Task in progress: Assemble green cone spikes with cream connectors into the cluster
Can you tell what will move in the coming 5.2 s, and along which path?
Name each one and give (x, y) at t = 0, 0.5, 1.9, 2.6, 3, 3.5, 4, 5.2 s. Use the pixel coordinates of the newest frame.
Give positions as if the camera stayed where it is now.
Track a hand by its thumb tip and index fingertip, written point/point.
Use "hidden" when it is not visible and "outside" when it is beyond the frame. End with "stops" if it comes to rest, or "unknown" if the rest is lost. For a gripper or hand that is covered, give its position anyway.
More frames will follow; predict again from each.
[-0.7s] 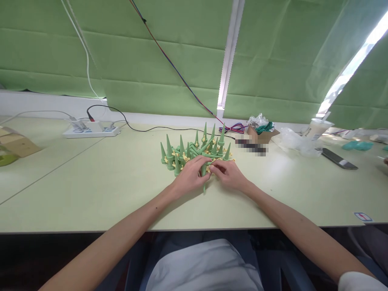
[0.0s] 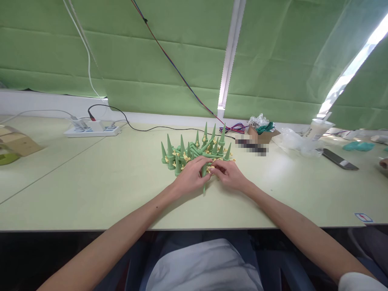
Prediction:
left hand: (210, 173)/(214, 165) (210, 173)/(215, 164) (211, 173)/(217, 166) (209, 173)/(216, 166) (210, 173)/(216, 166) (211, 173)/(215, 165) (210, 168)/(209, 159) (211, 168)/(211, 162)

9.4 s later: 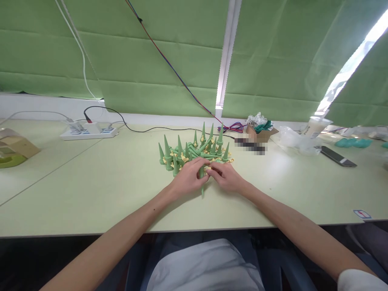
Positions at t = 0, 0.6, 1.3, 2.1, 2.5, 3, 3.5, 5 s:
green cone spike: (202, 175) (201, 175) (202, 175) (202, 175) (201, 175) (201, 175) (202, 175) (200, 162)
left hand: (207, 173)/(212, 166) (207, 173)/(212, 166) (208, 173)/(212, 164) (208, 172)/(212, 165) (208, 172)/(213, 165) (208, 172)/(213, 165) (209, 172)/(212, 166) (204, 161)/(206, 152)

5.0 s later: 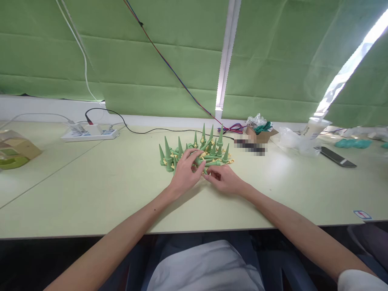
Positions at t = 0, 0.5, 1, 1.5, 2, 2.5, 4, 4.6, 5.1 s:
green cone spike: (201, 163) (206, 159) (210, 160) (211, 162) (212, 163) (220, 164) (196, 144) (184, 145) (184, 147)
cream connector: hidden (201, 151) (204, 162) (205, 165) (206, 167) (215, 164) hidden hidden hidden
left hand: (205, 162)/(206, 153) (202, 158)/(202, 155) (207, 164)/(206, 165) (207, 167)/(206, 168) (208, 168)/(206, 170) (210, 173)/(212, 168) (217, 186)/(210, 195) stops
right hand: (205, 176)/(213, 182) (214, 160)/(218, 167) (219, 153)/(222, 161) (219, 153)/(223, 161) (219, 154)/(222, 161) (225, 148)/(229, 157) (195, 134)/(196, 140) (183, 136)/(184, 142) (182, 137)/(185, 142)

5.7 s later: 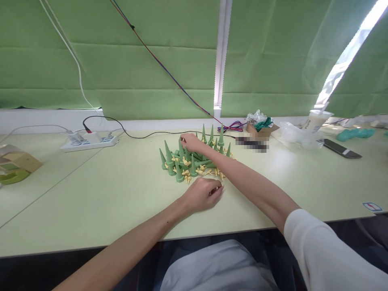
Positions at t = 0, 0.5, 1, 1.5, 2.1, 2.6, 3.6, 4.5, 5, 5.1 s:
left hand: (221, 188)/(213, 198) (220, 188)/(213, 197) (220, 188)/(213, 198) (220, 188)/(214, 197) (220, 189)/(212, 197) (220, 188)/(213, 197) (220, 188)/(213, 197) (211, 178)/(212, 180) (214, 181)/(216, 177) (215, 180)/(216, 177)
right hand: (182, 142)/(183, 146) (184, 142)/(183, 140) (191, 152)/(190, 150) (188, 154)/(187, 150) (186, 153)/(185, 146) (187, 148)/(184, 148) (193, 155)/(188, 153) (204, 158)/(198, 157) (217, 156)/(213, 158) (217, 158)/(213, 159)

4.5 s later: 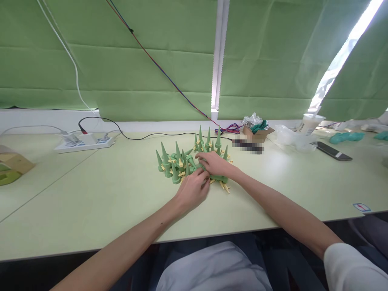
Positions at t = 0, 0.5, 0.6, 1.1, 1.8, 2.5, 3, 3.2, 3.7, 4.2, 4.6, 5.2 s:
green cone spike: (204, 165) (209, 168) (209, 168) (209, 169) (207, 166) (206, 159) (203, 156) (204, 157) (206, 161) (209, 163) (211, 164) (207, 159)
cream connector: hidden hidden hidden hidden hidden hidden hidden hidden hidden hidden (217, 183) (212, 163)
left hand: (207, 180)/(209, 182) (211, 182)/(212, 179) (211, 182)/(213, 179) (210, 181)/(211, 179) (222, 196)/(226, 196) (213, 164)/(209, 156) (208, 158)/(203, 148) (207, 159)/(206, 150) (209, 163)/(208, 154) (213, 165)/(211, 157) (215, 168)/(214, 160) (212, 163)/(208, 152)
right hand: (200, 160)/(195, 159) (213, 158)/(210, 160) (213, 160)/(210, 161) (218, 158)/(210, 158) (209, 169)/(204, 162) (210, 160)/(210, 154) (208, 165)/(208, 157) (209, 165)/(214, 166) (213, 170)/(217, 175) (218, 182)/(227, 181) (219, 187)/(228, 187) (214, 172)/(216, 174)

